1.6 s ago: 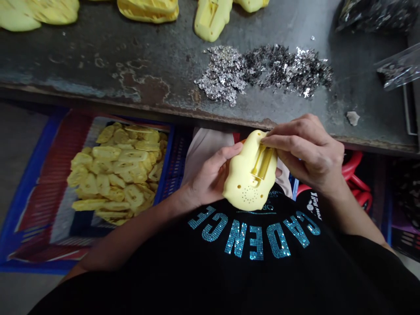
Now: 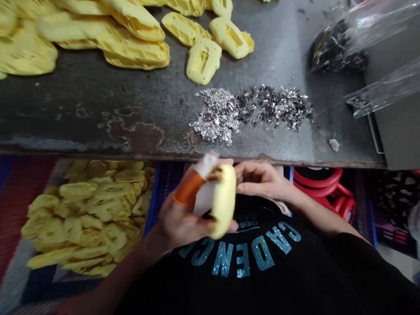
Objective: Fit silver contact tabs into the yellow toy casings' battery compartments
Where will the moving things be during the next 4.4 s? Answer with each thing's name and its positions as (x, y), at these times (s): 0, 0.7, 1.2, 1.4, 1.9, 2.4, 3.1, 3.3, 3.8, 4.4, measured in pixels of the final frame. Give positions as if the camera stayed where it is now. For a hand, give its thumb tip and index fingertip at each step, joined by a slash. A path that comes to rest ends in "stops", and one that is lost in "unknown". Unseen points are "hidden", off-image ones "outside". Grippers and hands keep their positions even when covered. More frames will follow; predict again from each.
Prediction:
yellow toy casing: hidden (218, 181) (218, 186) (225, 188) (238, 199) (242, 201) (251, 198) (251, 199) (239, 189) (185, 183)
silver contact tab: hidden hidden (256, 139) (257, 149) (250, 192) (250, 196) hidden hidden hidden hidden
right hand: (240, 179)/(236, 175) (268, 132)/(264, 132) (258, 138)/(255, 139) (258, 150)/(255, 151) (255, 198)/(251, 196) (259, 206)/(252, 198) (248, 202)/(244, 167) (249, 199)/(249, 168) (245, 186)/(241, 157) (235, 148)/(234, 150)

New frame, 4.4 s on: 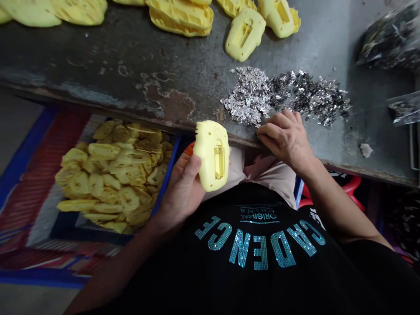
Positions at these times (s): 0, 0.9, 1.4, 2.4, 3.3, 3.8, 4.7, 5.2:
yellow toy casing: (212, 156) (232, 168) (254, 180) (269, 194) (261, 190) (263, 191) (266, 192) (272, 198)
silver contact tab: hidden (275, 145) (290, 168) (287, 203) (270, 185) (274, 189) (278, 190) (283, 194)
left hand: (195, 150)/(213, 141) (226, 164)/(230, 155) (248, 169)/(257, 153) (270, 177)/(274, 163) (259, 170)/(277, 161) (258, 176)/(273, 161) (261, 178)/(273, 162) (269, 190)/(277, 171)
right hand: (259, 134)/(257, 137) (277, 145)/(272, 143) (291, 171)/(288, 166) (282, 199)/(300, 201) (283, 193)/(269, 189) (287, 196)/(272, 197) (295, 199)/(280, 199) (280, 197)/(286, 195)

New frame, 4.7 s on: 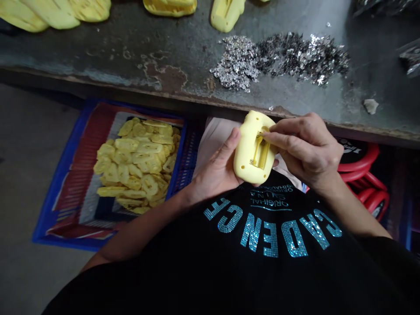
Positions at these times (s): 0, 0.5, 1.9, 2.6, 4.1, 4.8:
yellow toy casing: (255, 148) (259, 149) (258, 143) (262, 130) hidden hidden
yellow toy casing: (227, 10) (227, 10) (227, 10) (227, 10) (238, 150) (222, 148)
silver contact tab: (260, 133) (266, 139) hidden hidden hidden hidden
left hand: (243, 124)/(263, 122) (249, 130)/(266, 127) (262, 152)/(256, 119) (259, 158)/(261, 129) (256, 153)/(265, 127) (223, 100)/(259, 114)
right hand: (278, 142)/(261, 140) (262, 139)/(271, 142) (257, 145)/(257, 109) (262, 138)/(277, 96) (269, 143)/(261, 124) (307, 102)/(299, 105)

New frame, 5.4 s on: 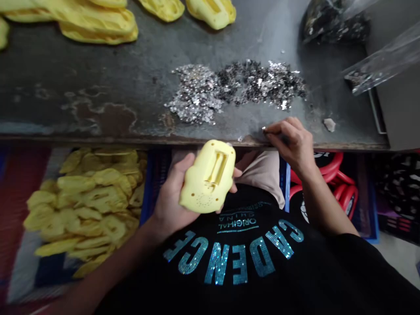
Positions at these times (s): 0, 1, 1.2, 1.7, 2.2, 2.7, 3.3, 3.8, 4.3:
yellow toy casing: (209, 177) (232, 188) (233, 187) (234, 187) (235, 189) (242, 183) (241, 188) (189, 165) (216, 175)
silver contact tab: (264, 129) (237, 171) (236, 172) (237, 171) (238, 173) hidden hidden hidden hidden
left hand: (196, 150)/(233, 155) (211, 172)/(248, 176) (213, 173)/(251, 170) (217, 180)/(252, 175) (213, 177)/(250, 182) (236, 197)/(238, 161) (229, 202)/(243, 175) (189, 221)/(184, 156) (166, 174)/(215, 162)
right hand: (266, 134)/(264, 135) (242, 176)/(236, 180) (243, 179)/(233, 179) (250, 175)/(232, 176) (250, 177)/(229, 179) (241, 181)/(241, 170) (244, 176)/(247, 163) (231, 161)/(232, 158) (246, 132)/(248, 137)

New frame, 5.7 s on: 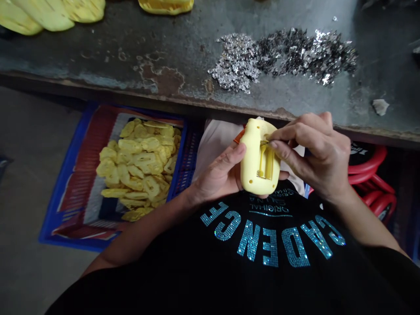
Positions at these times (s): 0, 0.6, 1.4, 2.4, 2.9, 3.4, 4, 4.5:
yellow toy casing: (261, 157) (258, 154) (253, 140) (228, 114) (236, 126) (249, 137) (256, 153) (256, 154)
silver contact tab: hidden hidden hidden hidden (288, 95) (269, 120) (264, 139) (267, 142)
left hand: (252, 140)/(278, 141) (247, 137)/(275, 135) (253, 147)/(251, 134) (217, 110)/(231, 103) (221, 115)/(242, 114) (233, 112)/(263, 122) (243, 130)/(273, 135) (245, 133)/(274, 136)
right hand: (269, 140)/(269, 144) (273, 149)/(258, 146) (259, 137)/(257, 106) (278, 80)/(276, 86) (290, 96)/(283, 98) (268, 122)/(267, 123) (270, 147)/(262, 147) (275, 151)/(266, 151)

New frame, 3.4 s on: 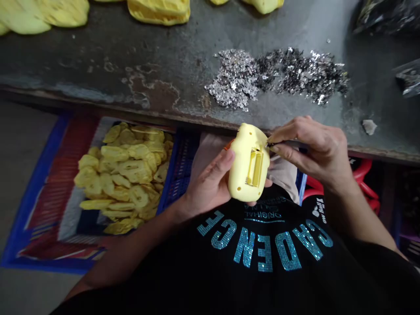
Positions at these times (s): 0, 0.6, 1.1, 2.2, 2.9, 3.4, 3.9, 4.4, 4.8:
yellow toy casing: (249, 163) (257, 181) (256, 180) (263, 178) (235, 157) hidden hidden hidden hidden
yellow toy casing: (264, 3) (264, 3) (264, 3) (264, 3) (264, 3) (264, 3) outside (237, 162) (238, 163)
silver contact tab: (269, 144) (265, 167) (268, 171) hidden hidden hidden hidden hidden hidden
left hand: (235, 145)/(262, 143) (246, 168)/(272, 158) (247, 166)/(273, 158) (262, 194)/(257, 144) (233, 169)/(237, 151) unknown
right hand: (268, 147)/(267, 146) (272, 176)/(263, 175) (276, 179)/(267, 181) (261, 184)/(261, 146) (240, 149)/(238, 121) (233, 46)/(230, 23) (254, 24)/outside (283, 145)/(279, 117) (301, 121)/(293, 117)

